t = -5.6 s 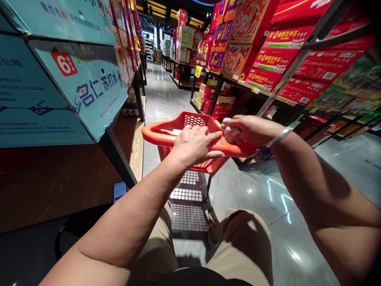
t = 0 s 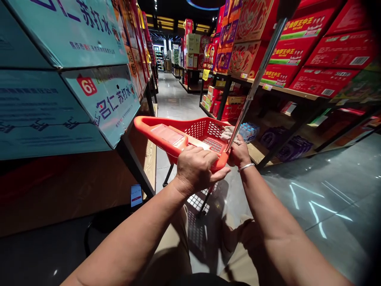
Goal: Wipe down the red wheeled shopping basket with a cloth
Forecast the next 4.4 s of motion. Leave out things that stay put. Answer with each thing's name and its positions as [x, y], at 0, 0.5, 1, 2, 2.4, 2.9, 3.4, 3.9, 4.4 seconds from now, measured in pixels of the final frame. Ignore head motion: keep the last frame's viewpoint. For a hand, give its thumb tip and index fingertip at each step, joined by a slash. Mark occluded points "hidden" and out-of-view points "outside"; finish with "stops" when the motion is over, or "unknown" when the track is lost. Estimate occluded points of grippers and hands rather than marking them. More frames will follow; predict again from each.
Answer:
red wheeled shopping basket: [196, 143] [204, 143] [214, 144] [215, 144] [215, 142] [210, 147] [214, 147] [214, 145] [211, 144]
off-white cleaning cloth: [229, 136] hidden hidden [207, 171] [215, 168] [229, 149] [219, 141] [241, 147] [209, 142]
left hand: [229, 166]/[213, 164] [217, 163]/[206, 161] [204, 154]/[200, 151] [204, 140]/[199, 135] [207, 138]/[199, 134] [198, 136]/[196, 130] [206, 143]/[205, 129] [206, 148]/[204, 140] [197, 144]/[201, 139]

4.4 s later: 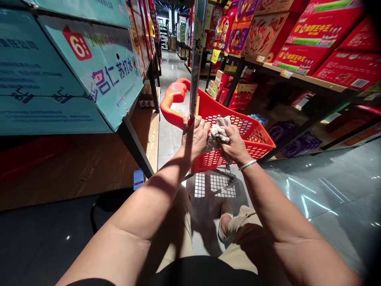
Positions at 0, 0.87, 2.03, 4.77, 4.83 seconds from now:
red wheeled shopping basket: [221, 133] [224, 133] [210, 130] [203, 127] [209, 128]
off-white cleaning cloth: [218, 132] [213, 147] hidden [206, 138] [204, 138]
left hand: [206, 133]/[210, 128] [207, 144]/[211, 138] [190, 164]/[195, 156] [183, 172]/[188, 169] [188, 162]/[196, 155]
right hand: [220, 142]/[217, 130] [207, 157]/[209, 136] unknown

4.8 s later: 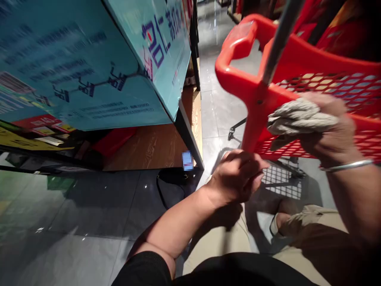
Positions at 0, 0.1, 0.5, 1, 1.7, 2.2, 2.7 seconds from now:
red wheeled shopping basket: [304, 99] [328, 100] [356, 109] [337, 113] [321, 114] [317, 109] [342, 108]
off-white cleaning cloth: [298, 119] [298, 121] [366, 45] [344, 114] [379, 128] outside [296, 136]
left hand: [258, 173]/[266, 170] [270, 162]/[287, 151] [256, 104]/[250, 62] [254, 101]/[239, 62] [279, 112]/[271, 113] [286, 112]/[277, 112] [309, 99]/[305, 87]
right hand: [285, 115]/[288, 104] [289, 121]/[292, 105] [323, 74]/[368, 18] [337, 119]/[315, 115] unknown

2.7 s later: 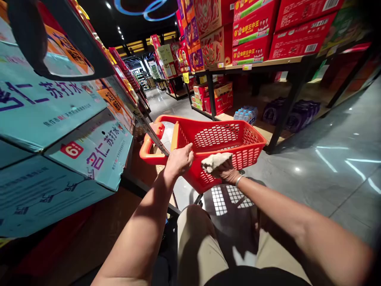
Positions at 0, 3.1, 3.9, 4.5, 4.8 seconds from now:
red wheeled shopping basket: [207, 149] [205, 151] [204, 151] [203, 151] [197, 147]
off-white cleaning cloth: [215, 162] [215, 170] [195, 151] [246, 146] [222, 155]
left hand: [191, 152]/[191, 144] [203, 151]/[199, 152] [195, 146]/[186, 133] [203, 156]/[194, 153] [215, 162]/[210, 153]
right hand: [215, 172]/[209, 171] [209, 170]/[216, 165] [195, 160]/[184, 153] [249, 155]/[237, 144] [226, 163]/[215, 155]

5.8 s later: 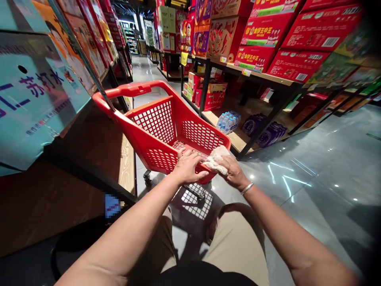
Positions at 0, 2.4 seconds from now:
red wheeled shopping basket: [171, 137] [159, 138]
left hand: [208, 174]/[205, 163] [183, 154]/[182, 152]

